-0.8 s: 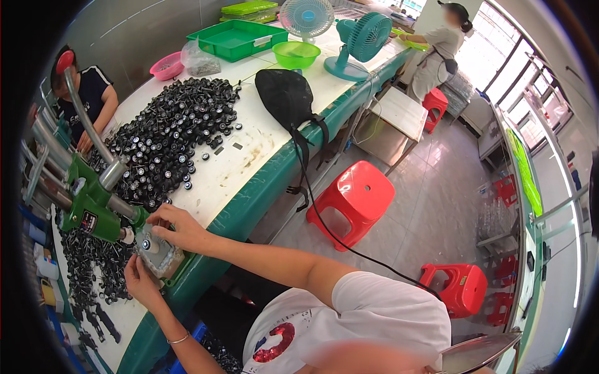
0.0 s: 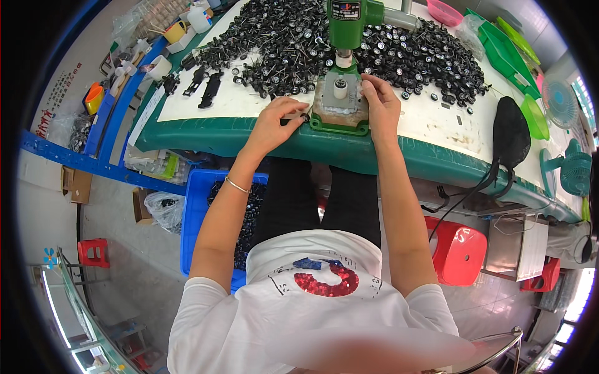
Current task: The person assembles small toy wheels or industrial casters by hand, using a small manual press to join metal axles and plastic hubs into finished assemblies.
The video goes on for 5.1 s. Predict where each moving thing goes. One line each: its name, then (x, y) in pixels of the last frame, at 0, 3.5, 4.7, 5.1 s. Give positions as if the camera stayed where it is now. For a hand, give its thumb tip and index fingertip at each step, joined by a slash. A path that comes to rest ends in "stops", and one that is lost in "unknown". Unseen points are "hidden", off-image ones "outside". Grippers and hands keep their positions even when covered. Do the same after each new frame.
metal press lever with red knob: (406, 6) outside outside outside
black toy wheel with metal axle: (304, 117) (299, 79) (267, 109) (287, 92)
left hand: (302, 118)/(305, 107) (300, 71)/(302, 69) (285, 103)/(285, 100) (308, 88)/(312, 85)

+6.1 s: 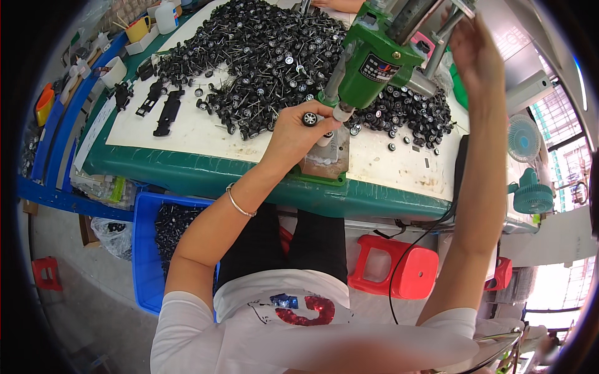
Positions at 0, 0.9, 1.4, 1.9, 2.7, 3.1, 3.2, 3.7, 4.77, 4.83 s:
metal press lever with red knob: (441, 45) (460, 64) (482, 85) (444, 49) stops
black toy wheel with metal axle: (310, 119) (316, 123) (315, 123) (293, 128) (260, 151) (260, 147) (260, 143) (277, 152) hidden hidden
black toy wheel with metal axle: (335, 114) (338, 117) (334, 116) (276, 107) (260, 125) (269, 131) (266, 125) (277, 128) (286, 120) (290, 120)
black toy wheel with metal axle: hidden hidden hidden hidden (286, 129) (284, 114) (281, 113) (296, 119) (321, 117) (324, 118)
small black toy wheel: hidden hidden hidden hidden hidden (359, 131) (360, 131) (333, 129) stops
left hand: (342, 125)/(340, 122) (337, 125)/(336, 120) (338, 126)/(339, 108) (303, 109)/(300, 104) (283, 129)/(280, 126) (273, 113)/(280, 117) (273, 110)/(280, 113) (298, 126)/(301, 123) (318, 124)/(319, 124) (322, 126)/(321, 124)

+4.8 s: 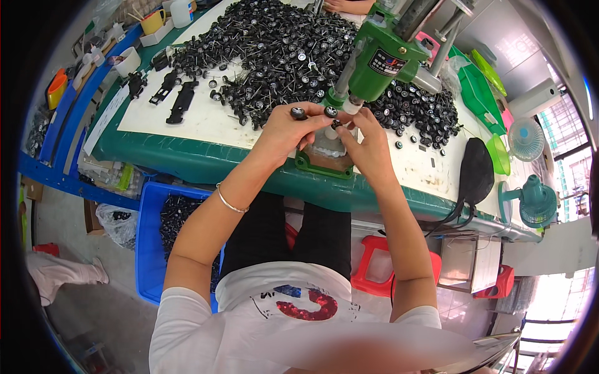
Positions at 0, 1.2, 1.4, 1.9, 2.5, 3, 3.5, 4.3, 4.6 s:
metal press lever with red knob: (446, 45) (444, 51) (445, 51) (473, 68) (461, 55) (453, 51) (448, 56) (447, 49) (447, 49)
black toy wheel with metal axle: (298, 113) (327, 112) (323, 113) (320, 115) (335, 114) (278, 179) (190, 240) hidden hidden
black toy wheel with metal axle: (330, 112) (343, 111) (341, 111) (337, 112) (300, 133) (268, 153) hidden hidden hidden
left hand: (329, 119)/(328, 118) (348, 117)/(347, 112) (344, 119)/(343, 114) (342, 121)/(340, 116) (352, 120)/(350, 113) (290, 146)/(294, 156) (195, 224)/(196, 225) (237, 135)/(233, 130) (238, 121)/(231, 120)
right hand: (341, 130)/(341, 120) outside outside (530, 41)/(515, 44) (496, 11)/(490, 17) (461, 2)/outside (458, 15)/(448, 12) (433, 83)/(420, 78) (382, 130)/(380, 129)

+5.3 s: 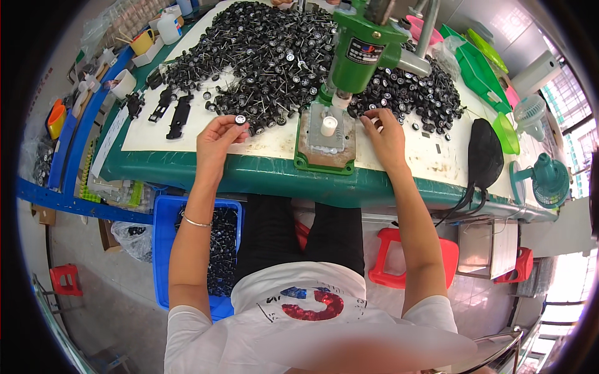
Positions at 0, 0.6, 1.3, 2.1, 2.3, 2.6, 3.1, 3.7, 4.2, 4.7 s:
black toy wheel with metal axle: (241, 120) (287, 122) (302, 112) (302, 118) (307, 119) (303, 116) (305, 114) (303, 117) stops
small black toy wheel: (363, 115) (330, 121) stops
left hand: (243, 126)/(242, 121) (285, 131)/(287, 125) (302, 121)/(299, 116) (306, 125)/(302, 121) (309, 124)/(305, 121) (308, 124)/(306, 121) (310, 122)/(307, 119) (308, 124)/(303, 121) stops
right hand: (363, 121)/(368, 116) (335, 129)/(332, 118) (345, 130)/(349, 112) (360, 118)/(356, 111) (368, 113)/(361, 108) (367, 112)/(360, 107) (369, 113)/(362, 107) (367, 113)/(359, 109) (366, 113)/(358, 109) (367, 120)/(361, 115)

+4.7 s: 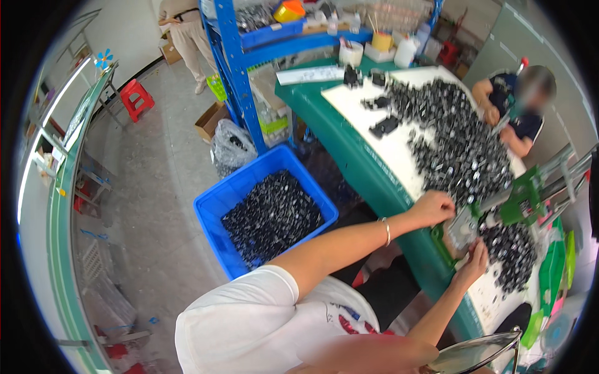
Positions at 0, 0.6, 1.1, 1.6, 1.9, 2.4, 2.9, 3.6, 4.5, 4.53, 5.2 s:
black toy wheel with metal axle: (452, 209) (458, 217) (460, 225) (459, 226) (457, 221) (450, 211) hidden hidden hidden hidden (451, 210)
left hand: (451, 216)/(450, 211) (453, 221)/(453, 217) (453, 230)/(453, 224) (452, 229)/(454, 224) (451, 223)/(451, 220) (451, 216)/(449, 211) unknown
right hand: (480, 244)/(478, 238) (479, 261)/(477, 255) (482, 276)/(479, 270) (479, 265)/(469, 267) (477, 256)/(468, 255) (410, 228)/(409, 224) (411, 207)/(410, 195) (420, 233)/(417, 230) (449, 212)/(452, 180) (458, 229)/(459, 195) (519, 320)/(497, 340)

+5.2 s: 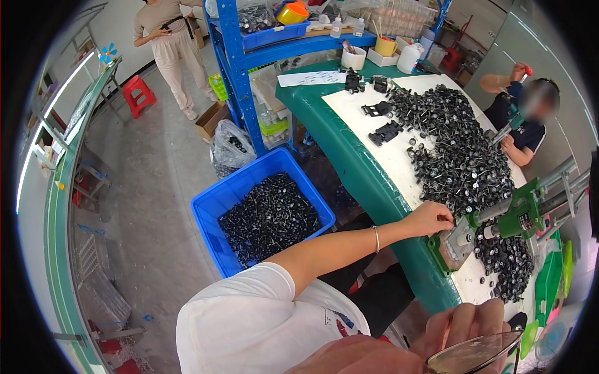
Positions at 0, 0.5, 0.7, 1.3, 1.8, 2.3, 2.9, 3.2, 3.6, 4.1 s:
metal press lever with red knob: (565, 221) (565, 221) (565, 221) (565, 221) (558, 234) (560, 244) (563, 257) (565, 259) (562, 258) (562, 253)
black toy wheel with metal axle: (451, 223) (458, 230) (451, 206) (476, 236) (467, 224) (464, 224) (464, 224) (467, 226) (464, 224) (470, 228)
left hand: (449, 227)/(448, 225) (455, 235)/(453, 232) (447, 214)/(446, 212) (471, 240)/(472, 236) (464, 230)/(466, 230) (462, 230)/(464, 229) (462, 229)/(463, 229) (464, 229)/(466, 229) (462, 230)/(463, 226) (466, 233)/(468, 229)
right hand: (510, 348)/(486, 367) (462, 329)/(442, 310) (489, 307)/(476, 294) (567, 231)/(562, 218) (589, 179)/(585, 181) unknown

